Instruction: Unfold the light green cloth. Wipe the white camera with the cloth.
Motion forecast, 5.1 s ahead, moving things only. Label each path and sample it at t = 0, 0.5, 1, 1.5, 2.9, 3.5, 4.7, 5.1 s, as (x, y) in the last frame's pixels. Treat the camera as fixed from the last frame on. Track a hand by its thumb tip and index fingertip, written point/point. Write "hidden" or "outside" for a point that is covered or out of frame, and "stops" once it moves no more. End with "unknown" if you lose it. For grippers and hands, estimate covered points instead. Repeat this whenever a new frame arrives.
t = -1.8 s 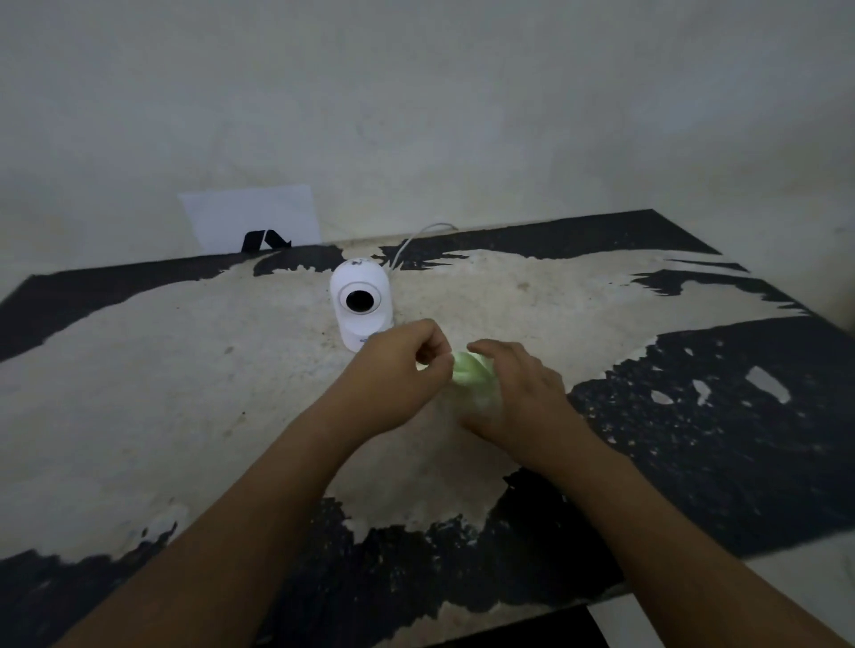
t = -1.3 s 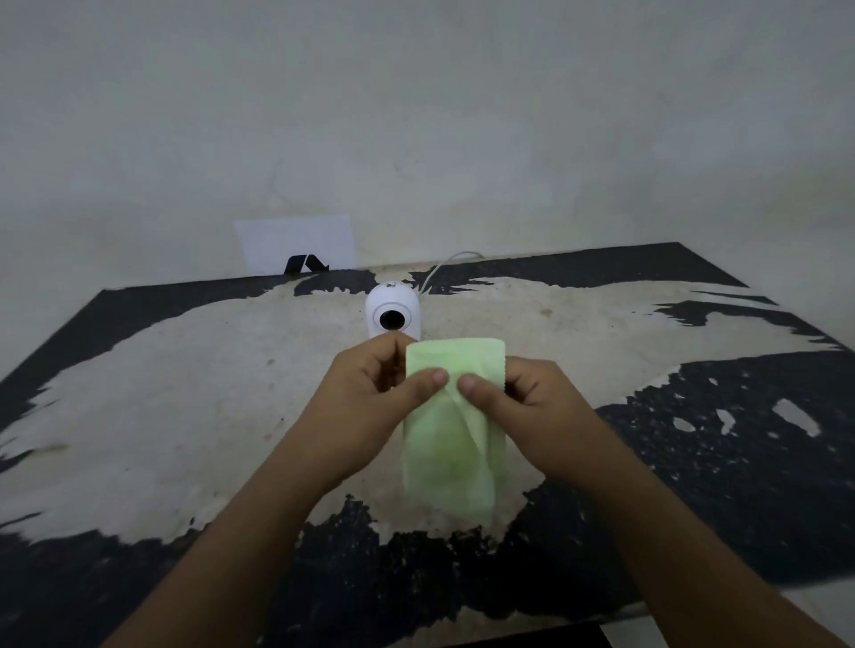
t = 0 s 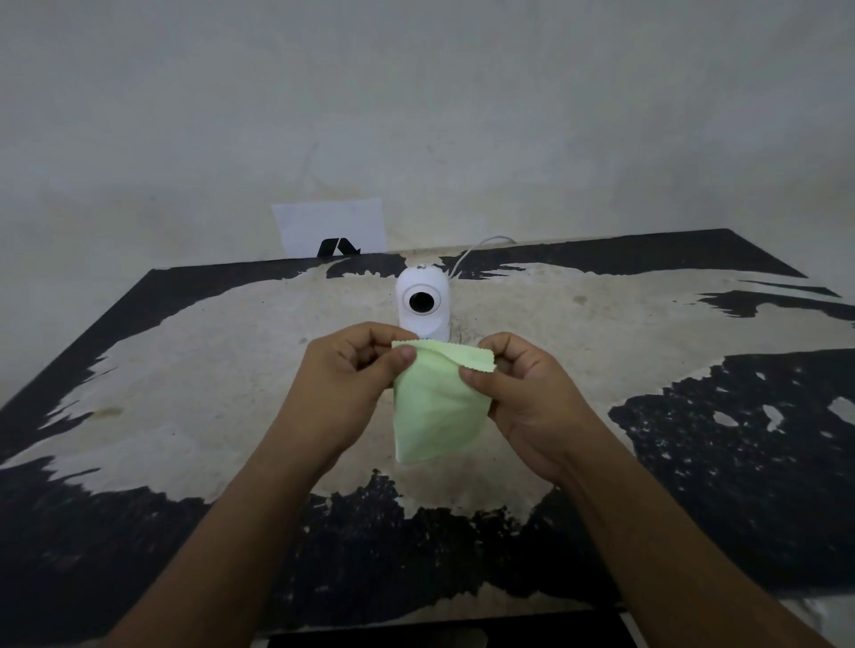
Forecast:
light green cloth: (438, 398) (448, 390) (429, 386) (435, 360) (441, 299) (436, 314) (412, 327) (370, 298)
left hand: (406, 348)/(417, 343) (428, 384)/(451, 382) (390, 359)/(415, 358) (410, 326)/(421, 310) (427, 328)/(396, 295) (429, 332)/(397, 297) (395, 320)/(404, 312) (382, 298)/(380, 291)
right hand: (458, 374)/(469, 362) (453, 328)/(454, 325) (455, 405)/(445, 392) (445, 343)/(449, 344) (421, 283)/(447, 280) (422, 285)/(443, 285) (426, 300)/(414, 297) (448, 283)/(450, 270)

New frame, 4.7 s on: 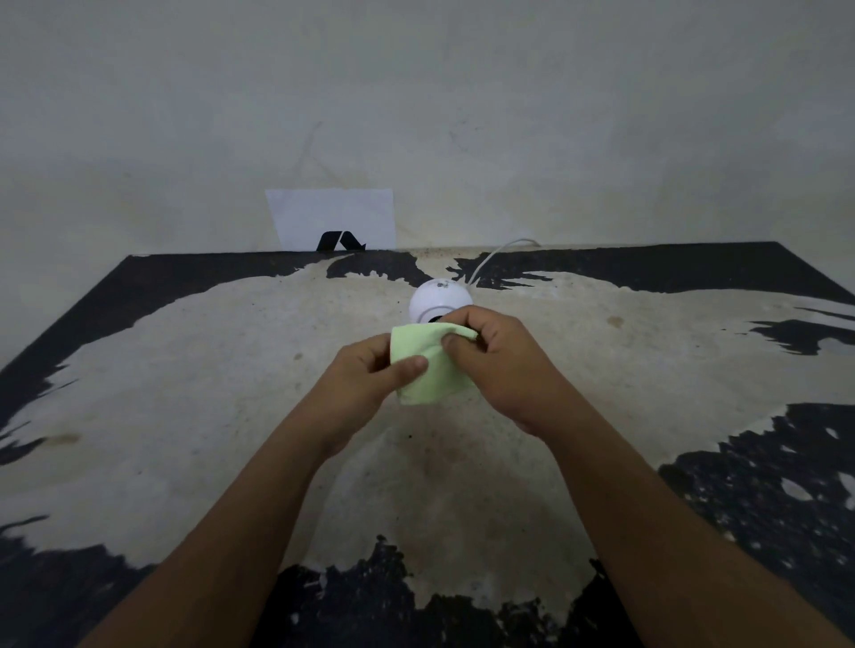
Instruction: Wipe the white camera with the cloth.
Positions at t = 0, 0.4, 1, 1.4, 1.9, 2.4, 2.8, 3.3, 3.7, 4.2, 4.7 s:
light green cloth: (430, 361) (378, 315) (416, 293) (414, 338) (413, 336) (414, 330) (422, 377) (454, 286) (440, 274) (424, 283) (416, 291)
left hand: (409, 351)/(420, 339) (392, 317)/(391, 308) (426, 313)/(427, 275) (435, 341)/(430, 319) (436, 348)/(425, 324) (427, 344)/(419, 319) (392, 368)/(419, 367) (401, 282)/(403, 266) (446, 381)/(409, 314) (453, 368)/(412, 312) (429, 357)/(409, 327)
right hand: (449, 331)/(435, 328) (473, 305)/(474, 286) (461, 303)/(466, 285) (462, 305)/(464, 286) (462, 304)/(465, 288) (461, 305)/(466, 288) (477, 297)/(471, 289) (472, 260)/(474, 269) (446, 279)/(445, 278) (405, 278)/(417, 294) (386, 327)/(404, 294)

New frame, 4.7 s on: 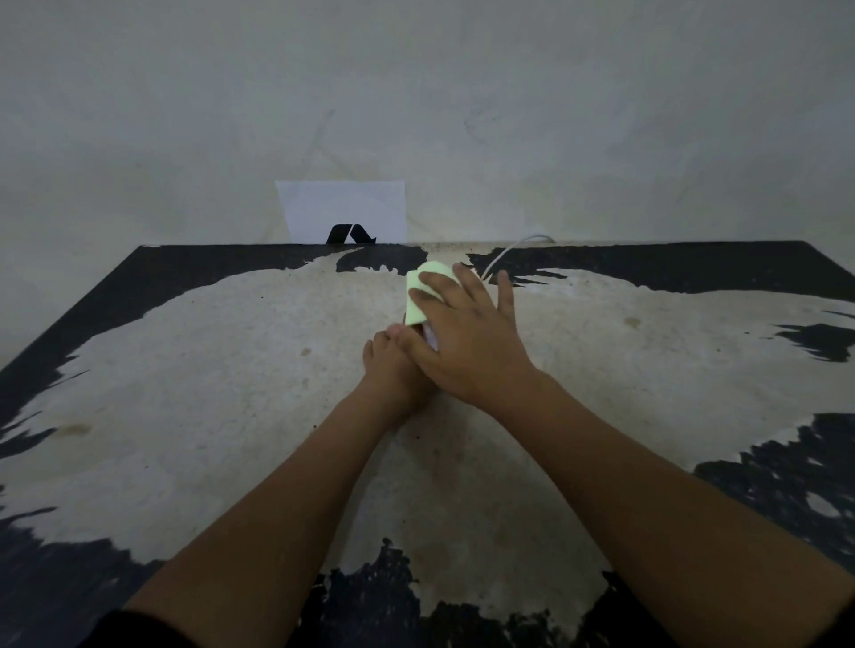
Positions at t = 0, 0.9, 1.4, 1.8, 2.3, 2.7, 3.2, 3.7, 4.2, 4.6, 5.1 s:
light green cloth: (427, 289) (432, 280) (493, 362) (448, 371) (440, 341) (480, 355) (446, 359) (479, 362) (435, 353) (472, 378) (458, 379)
left hand: (439, 355)/(418, 324) (460, 362)/(426, 313) (443, 366)/(414, 304) (448, 380)/(436, 362) (428, 332)/(423, 328) (477, 333)/(429, 313) (444, 348)/(422, 311) (484, 346)/(429, 309) (430, 347)/(420, 321) (467, 367)/(421, 324) (441, 346)/(422, 282)
right hand: (396, 325)/(414, 291) (418, 276)/(428, 274) (498, 345)/(508, 364) (462, 361)/(449, 364) (469, 279)/(458, 268) (468, 285)/(459, 274) (467, 284)/(458, 275) (468, 287)/(458, 276) (468, 286)/(458, 276) (467, 287)/(459, 272) (464, 372)/(481, 302)

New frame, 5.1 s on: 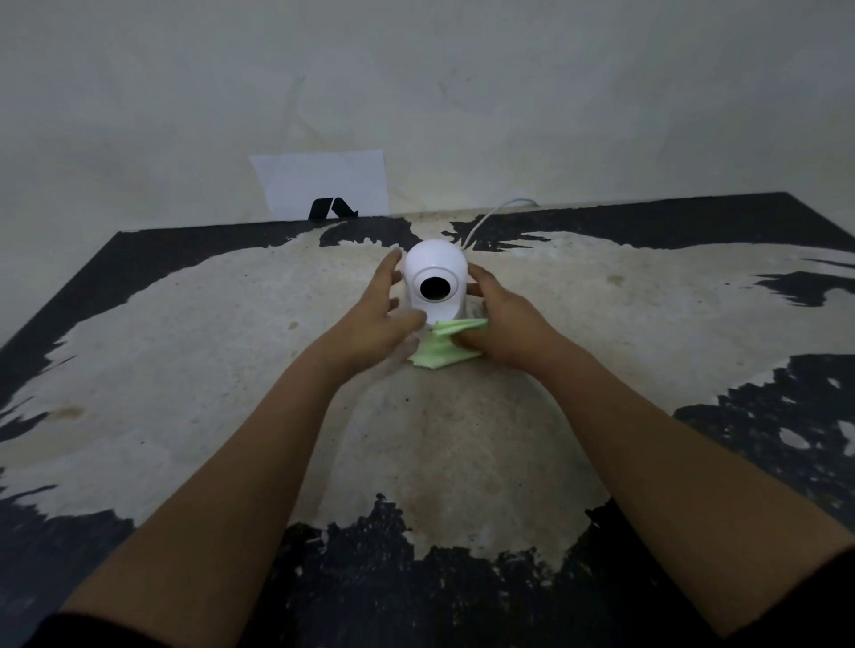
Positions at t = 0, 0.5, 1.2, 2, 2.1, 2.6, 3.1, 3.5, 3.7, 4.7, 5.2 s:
light green cloth: (445, 343) (433, 349) (440, 348) (453, 347) (470, 332) (425, 352) (437, 343) (441, 325) (429, 301) (458, 316) (423, 297)
left hand: (425, 309)/(404, 248) (399, 274)/(418, 243) (404, 278)/(418, 243) (406, 283)/(419, 242) (406, 282)/(418, 243) (409, 283)/(418, 243) (408, 275)/(419, 241) (448, 345)/(426, 288) (421, 310)/(413, 299) (456, 306)/(420, 253) (412, 289)/(420, 253)
right hand: (450, 336)/(464, 266) (433, 329)/(457, 287) (452, 323)/(466, 292) (463, 326)/(469, 297) (479, 312)/(469, 293) (426, 340)/(466, 294) (443, 321)/(465, 314) (454, 315)/(448, 318) (457, 261)/(444, 271) (454, 245)/(445, 237) (456, 247)/(447, 238)

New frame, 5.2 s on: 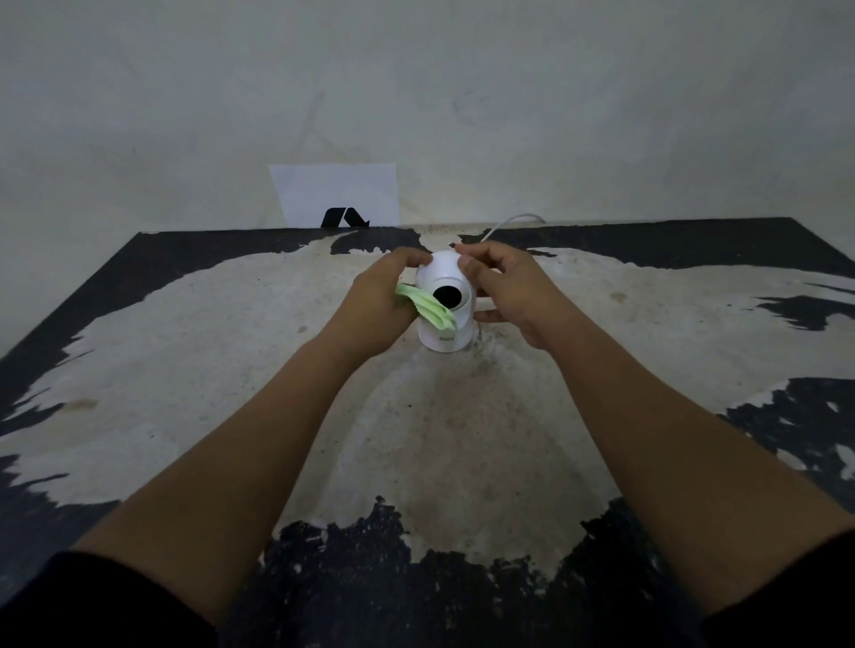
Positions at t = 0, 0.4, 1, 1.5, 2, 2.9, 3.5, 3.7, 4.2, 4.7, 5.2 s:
light green cloth: (429, 306) (462, 296) (444, 314) (446, 316) (458, 304) (464, 325) (439, 207) (455, 183) (493, 188) (427, 252) (468, 254)
left hand: (419, 298)/(428, 264) (459, 294)/(431, 266) (428, 309)/(424, 268) (436, 313)/(426, 270) (430, 302)/(427, 267) (457, 310)/(428, 264) (417, 210)/(415, 217) (441, 188)/(437, 203) (434, 234)/(417, 230) (444, 259)/(404, 231) (446, 258)/(434, 207)
right hand: (462, 259)/(455, 250) (464, 257)/(454, 249) (463, 260)/(453, 251) (463, 259)/(452, 252) (463, 260)/(453, 251) (471, 247)/(452, 249) (455, 265)/(473, 174) (463, 197)/(466, 146) (511, 161)/(512, 181) (454, 193)/(421, 254) (495, 205)/(435, 247)

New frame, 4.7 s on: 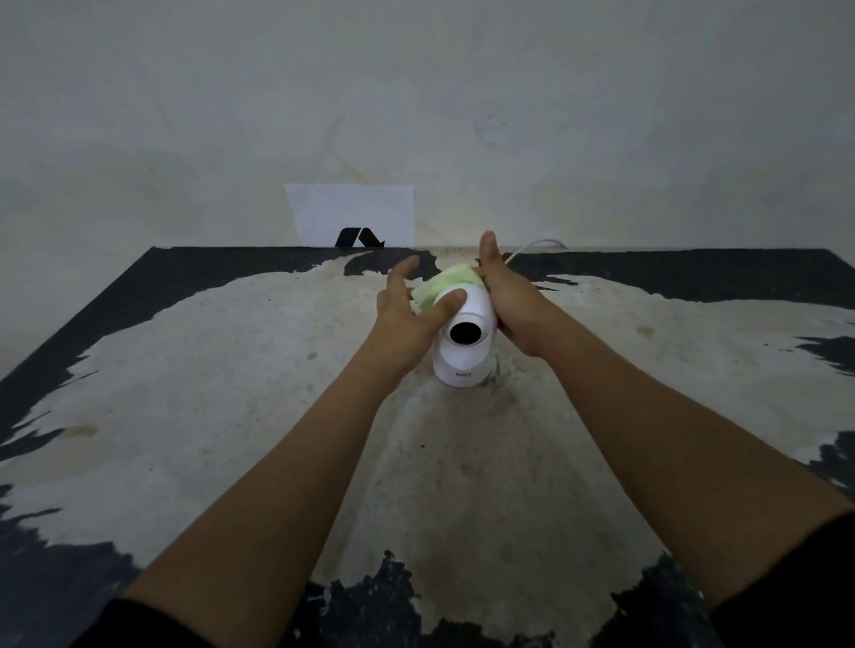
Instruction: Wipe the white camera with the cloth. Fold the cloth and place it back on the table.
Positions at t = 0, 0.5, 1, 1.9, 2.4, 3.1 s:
light green cloth: (446, 283) (491, 289) (475, 280) (429, 389) (546, 410) (632, 427)
left hand: (464, 292)/(422, 259) (466, 292)/(454, 237) (472, 287)/(478, 288) (429, 380)/(442, 377) (530, 431)/(539, 396) (581, 455)/(595, 437)
right hand: (477, 225)/(439, 284) (522, 240)/(455, 279) (488, 296)/(492, 292) (495, 353)/(482, 367) (554, 420)/(532, 408) (640, 358)/(633, 337)

